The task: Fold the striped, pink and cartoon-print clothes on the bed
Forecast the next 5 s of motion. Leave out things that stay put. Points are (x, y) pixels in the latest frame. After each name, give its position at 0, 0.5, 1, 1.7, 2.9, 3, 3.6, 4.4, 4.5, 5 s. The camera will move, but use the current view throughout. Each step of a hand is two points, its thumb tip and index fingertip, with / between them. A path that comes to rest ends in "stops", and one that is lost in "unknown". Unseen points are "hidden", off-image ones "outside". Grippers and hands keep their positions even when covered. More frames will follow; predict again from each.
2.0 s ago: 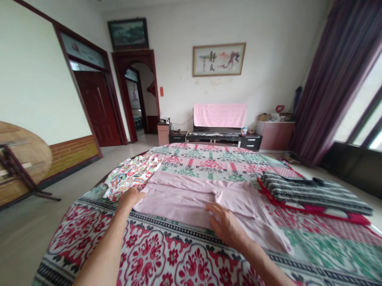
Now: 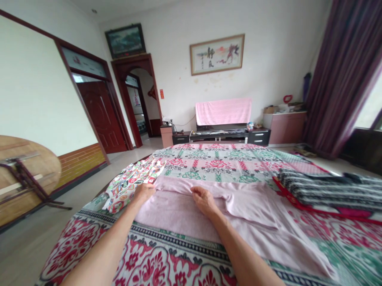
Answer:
pink shirt: (227, 212) (235, 211) stops
right hand: (194, 194)/(190, 192) (202, 184)/(198, 183) (199, 186)/(196, 189) (204, 184)/(199, 182) (203, 193)/(196, 186) (204, 194)/(196, 187) (205, 193)/(199, 187) (195, 197)/(194, 190) stops

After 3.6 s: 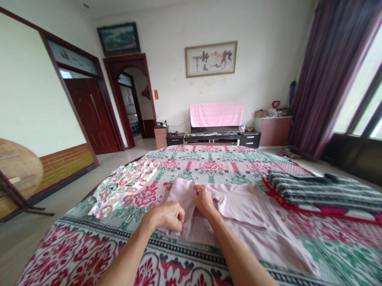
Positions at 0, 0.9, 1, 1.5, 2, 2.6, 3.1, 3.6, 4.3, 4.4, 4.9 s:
left hand: (176, 227)/(180, 229) (181, 204)/(178, 192) (181, 204)/(178, 192) (175, 209)/(174, 198) (167, 208)/(162, 213) (166, 209)/(165, 212) (164, 207)/(163, 211) (175, 187)/(172, 193) (171, 213)/(166, 210) (168, 218)/(165, 214) (163, 223)/(156, 224)
right hand: (198, 195)/(192, 188) (187, 199)/(187, 191) (188, 198)/(187, 192) (189, 198)/(188, 191) (190, 197)/(190, 193) (193, 195)/(191, 191) (189, 197)/(188, 191) (192, 195)/(189, 191) (191, 198)/(189, 191) (191, 199)/(189, 192) (182, 191)/(179, 189)

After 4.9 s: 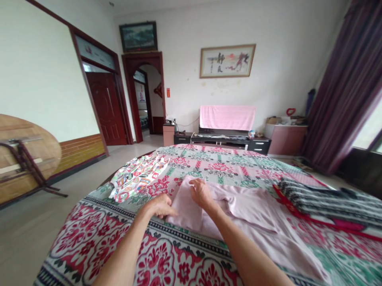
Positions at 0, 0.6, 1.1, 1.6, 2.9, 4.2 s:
pink shirt: (238, 214) (239, 212) (241, 218) (243, 221) stops
left hand: (176, 214)/(170, 215) (183, 205)/(180, 204) (231, 224)/(230, 222) (233, 227)/(228, 220) (209, 223)/(208, 224) (197, 211)/(200, 195)
right hand: (194, 188)/(190, 185) (192, 177)/(192, 181) (230, 184)/(228, 190) (233, 197)/(230, 184) (234, 195)/(230, 183) (228, 199)/(225, 193)

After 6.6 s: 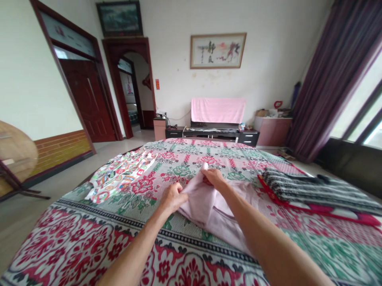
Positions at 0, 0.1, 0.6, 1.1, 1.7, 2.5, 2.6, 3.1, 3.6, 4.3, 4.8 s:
pink shirt: (216, 207) (216, 206) (226, 209) (234, 204) (232, 206) (211, 188) (210, 187) (215, 203) (213, 209) stops
left hand: (184, 197)/(183, 196) (181, 193)/(180, 192) (208, 193)/(215, 188) (244, 234)/(252, 231) (257, 259)/(256, 246) (196, 177)/(197, 174) (194, 176)/(195, 173) (186, 179)/(187, 180) (187, 188)/(186, 190) (181, 189)/(179, 193) (180, 187)/(177, 191)

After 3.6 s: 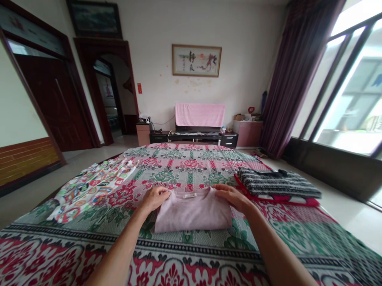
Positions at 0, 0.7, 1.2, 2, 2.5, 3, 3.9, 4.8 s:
left hand: (168, 194)/(168, 195) (162, 195)/(160, 199) (161, 193)/(158, 198) (162, 191)/(164, 190) (177, 196)/(176, 188) (178, 199)/(176, 191) (177, 199)/(176, 189) (161, 194)/(164, 194)

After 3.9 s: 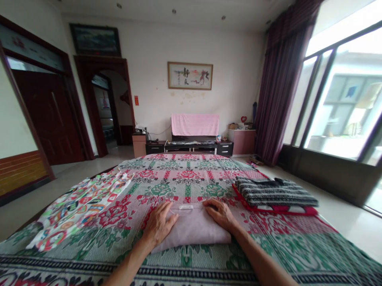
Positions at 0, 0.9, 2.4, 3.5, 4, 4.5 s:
pink shirt: (192, 227) (189, 225) (186, 225) (268, 180) (266, 186) (265, 183)
left hand: (174, 215)/(173, 204) (158, 209)/(160, 209) (166, 212)/(166, 197) (252, 184)/(245, 170) (239, 194)/(238, 187) (178, 211)/(180, 209)
right hand: (209, 209)/(204, 208) (211, 208)/(205, 201) (216, 216)/(210, 202) (291, 170)/(295, 164) (272, 179)/(265, 171) (209, 211)/(201, 208)

